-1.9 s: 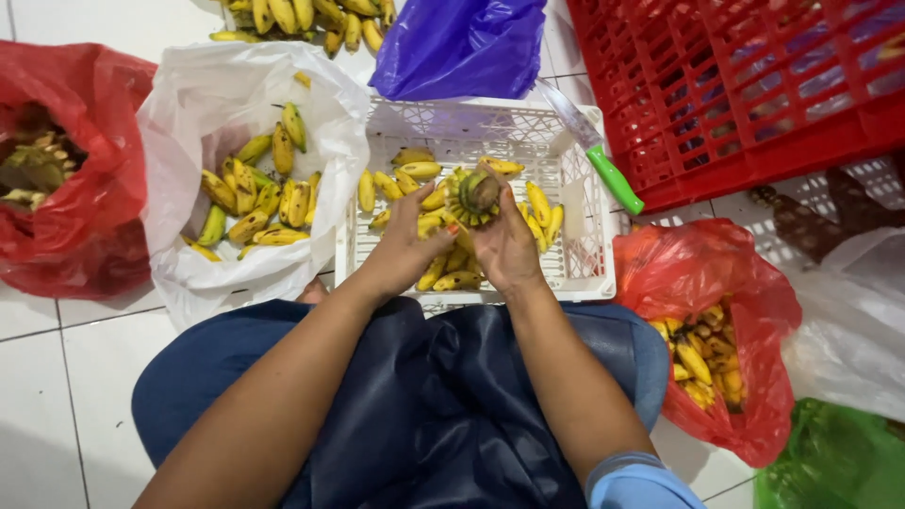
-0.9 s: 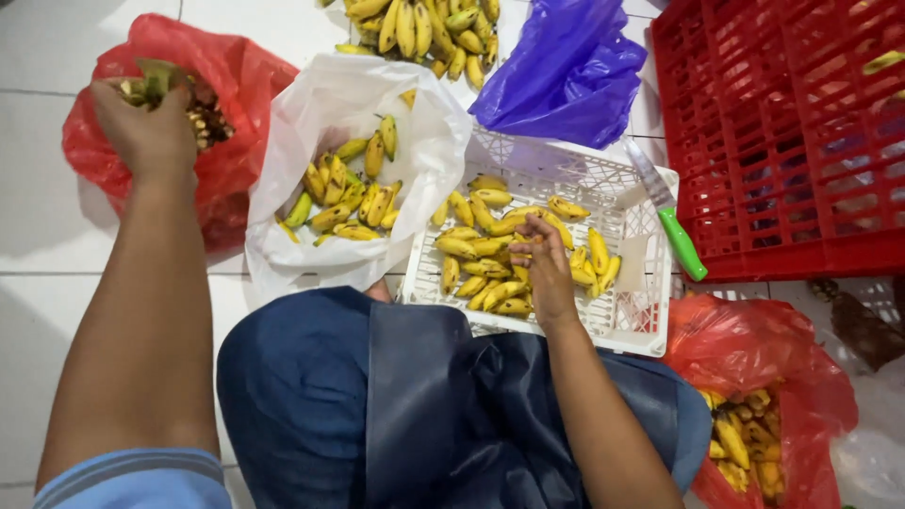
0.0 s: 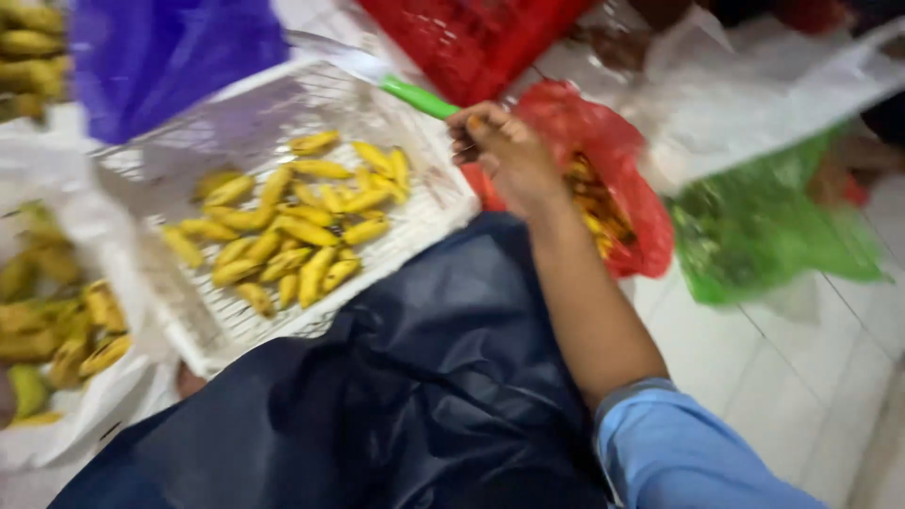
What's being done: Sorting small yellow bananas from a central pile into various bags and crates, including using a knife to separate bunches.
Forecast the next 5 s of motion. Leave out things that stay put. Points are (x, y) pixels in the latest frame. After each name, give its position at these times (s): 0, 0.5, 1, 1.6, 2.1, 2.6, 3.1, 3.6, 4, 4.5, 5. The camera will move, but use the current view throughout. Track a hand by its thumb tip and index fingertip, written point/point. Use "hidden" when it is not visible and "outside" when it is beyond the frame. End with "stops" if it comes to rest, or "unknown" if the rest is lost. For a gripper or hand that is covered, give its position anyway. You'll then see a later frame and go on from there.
small banana with black marks: hidden (539, 209) (548, 174) (323, 262) (269, 270) (284, 283) stops
pair of overripe bananas: hidden hidden hidden hidden hidden (615, 193) (366, 222) (182, 279) (44, 393) outside outside
right hand: (470, 121)/(456, 118) (552, 228)/(557, 196) (560, 186)/(559, 163) (371, 257)/(363, 243) (583, 229)/(591, 201) (602, 204)/(598, 177) (386, 219)/(328, 183) (179, 283)/(160, 253) (29, 358)/(0, 372) outside outside

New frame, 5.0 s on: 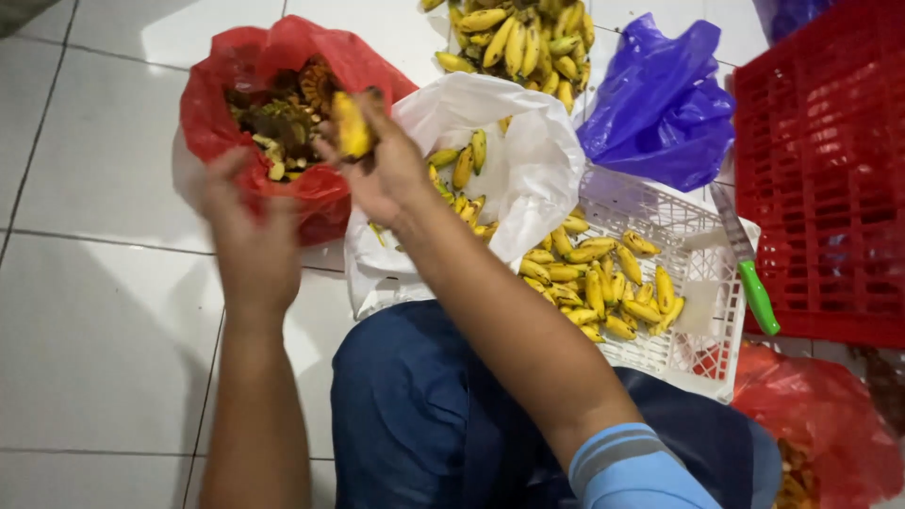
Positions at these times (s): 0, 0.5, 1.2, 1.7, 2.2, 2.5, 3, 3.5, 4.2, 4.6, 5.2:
pair of overripe bananas: (351, 124) (358, 117) (335, 181) hidden hidden hidden hidden hidden hidden hidden hidden
red plastic bag of stalks and scraps: (283, 127) (304, 128) hidden hidden hidden hidden hidden hidden (370, 129) stops
small yellow banana: hidden hidden hidden hidden hidden hidden (807, 467) (830, 498) (673, 332) (632, 274) (633, 258)
small yellow banana: hidden hidden hidden hidden hidden hidden hidden (820, 474) (677, 293) (592, 244) (587, 237)
left hand: (290, 209)/(241, 161) (335, 260)/(331, 263) unknown
right hand: (373, 99)/(352, 101) (383, 93)/(357, 83) (588, 266)/(602, 260) outside/(777, 505) (779, 465)/(793, 445) (785, 462)/(788, 448) (802, 481)/(806, 465) (811, 491)/(837, 495) (672, 313)/(658, 313) (645, 274)/(630, 251) (635, 273)/(638, 234)

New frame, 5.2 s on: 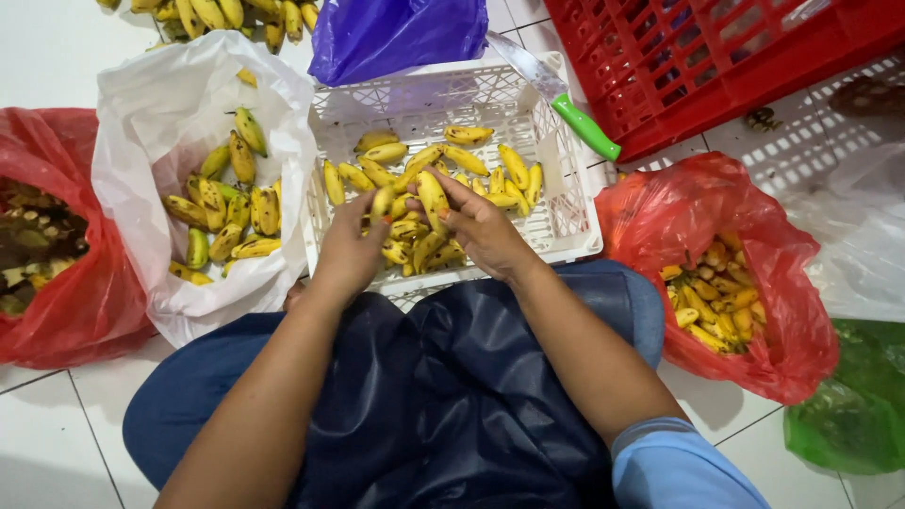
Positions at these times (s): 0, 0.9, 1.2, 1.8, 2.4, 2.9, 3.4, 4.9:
small yellow banana: (380, 205) (440, 221) (444, 224) (451, 226) (455, 225) (455, 225) (455, 225) hidden
partly stripped banana bunch on green stalk: hidden hidden hidden hidden (737, 249) (762, 297) (809, 315) (386, 188)
left hand: (385, 224)/(373, 194) (426, 240)/(426, 201) (433, 245)/(432, 211) (443, 249)/(444, 222) (444, 253)/(444, 227) (448, 256)/(447, 230) (451, 261)/(452, 234) (357, 178)/(345, 157)
right hand: (439, 215)/(427, 170) (749, 255)/(729, 245) (707, 263)/(707, 261) (711, 248)/(746, 236) (712, 248)/(742, 236) (744, 281)/(783, 282) (836, 325)/(866, 329) (431, 200)/(420, 151)

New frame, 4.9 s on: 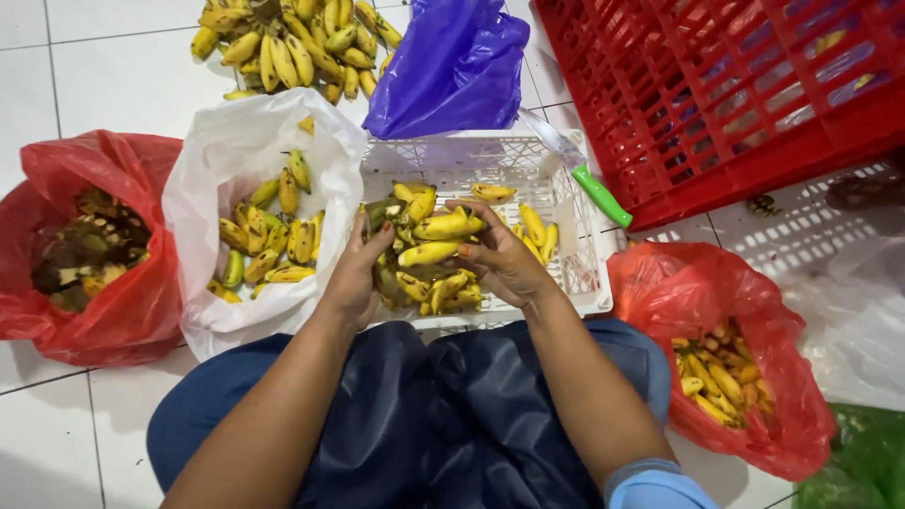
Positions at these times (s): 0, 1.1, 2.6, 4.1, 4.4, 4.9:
partly stripped banana bunch on green stalk: (417, 233) (375, 222) (331, 206) (304, 193) (192, 211) (199, 215)
left hand: (393, 222)/(381, 201) (337, 208)/(352, 191) (276, 198)/(314, 187) (313, 193)/(274, 186) (161, 211)/(156, 212) (139, 219)/(177, 207)
right hand: (459, 250)/(453, 202) (471, 223)/(465, 193) (474, 220)/(470, 212) (331, 243)/(350, 220) (273, 243)/(290, 227) (244, 163)/(229, 135)

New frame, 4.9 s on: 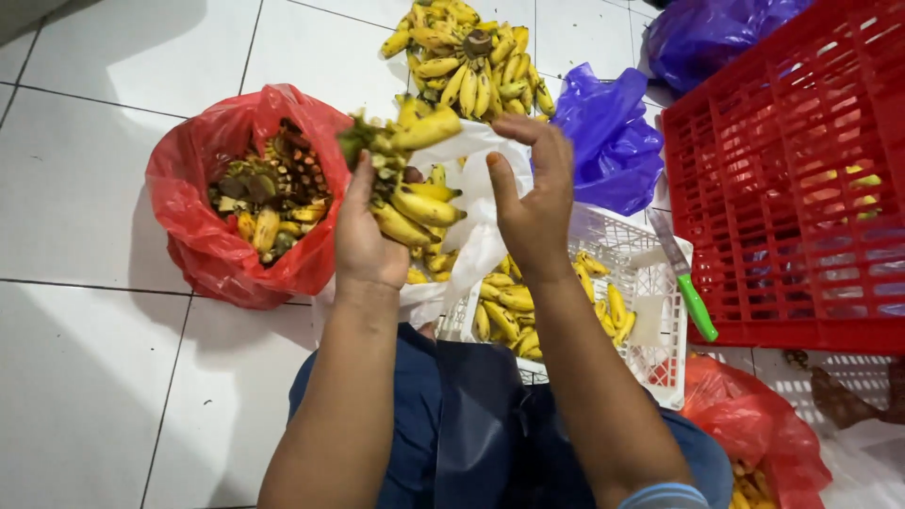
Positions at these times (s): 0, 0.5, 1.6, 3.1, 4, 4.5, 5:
partly stripped banana bunch on green stalk: (399, 173) (418, 177) (460, 191) (506, 214) (277, 184) stops
long yellow banana: hidden hidden hidden (464, 273) (431, 234) (400, 212) (400, 212)
speckled yellow banana: hidden hidden hidden (523, 254) (571, 276) (527, 282) (595, 273)
left hand: (358, 156)/(383, 159) (426, 182)/(394, 170) (435, 152)/(462, 164) (498, 201)/(499, 216) (409, 160)/(426, 158) (494, 186)/(532, 186) (484, 182)/(509, 187)
right hand: (491, 152)/(493, 127) (444, 196)/(454, 175) (495, 186)/(501, 155) (517, 259)/(509, 248) (564, 277)/(571, 258) (534, 294)/(538, 277) (607, 296)/(619, 265)

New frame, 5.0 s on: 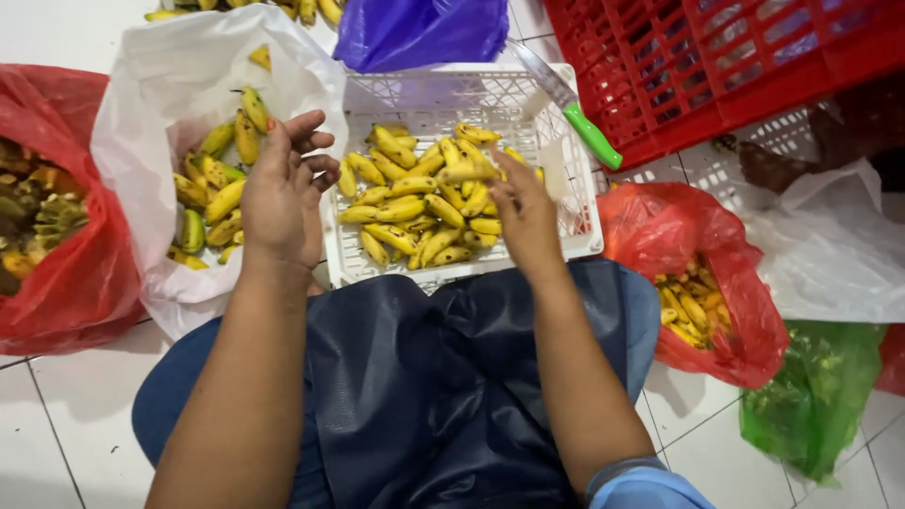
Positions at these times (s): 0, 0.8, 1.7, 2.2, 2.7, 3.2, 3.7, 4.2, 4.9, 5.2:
banana bunch with thick brown stalk: hidden hidden hidden hidden (715, 285) (795, 282) (576, 199) (371, 185) (411, 199) (401, 192)
small yellow banana: hidden hidden hidden hidden hidden hidden hidden hidden (448, 165) (469, 155)
left hand: (270, 125)/(316, 114) (367, 166)/(371, 218) (410, 226)/(396, 225) (419, 234)/(412, 226) (419, 238)/(411, 228) (430, 239)/(427, 222) (484, 270)/(480, 171) (380, 182)/(389, 153) (395, 201)/(408, 187) (380, 193)/(394, 185)
right hand: (492, 191)/(490, 153) (767, 279)/(746, 293) (675, 277)/(691, 270) (662, 278)/(681, 262) (733, 282)/(758, 280) (829, 277)/(878, 270) (598, 190)/(639, 158) (354, 158)/(350, 110) (455, 174)/(445, 160) (474, 162)/(465, 145)

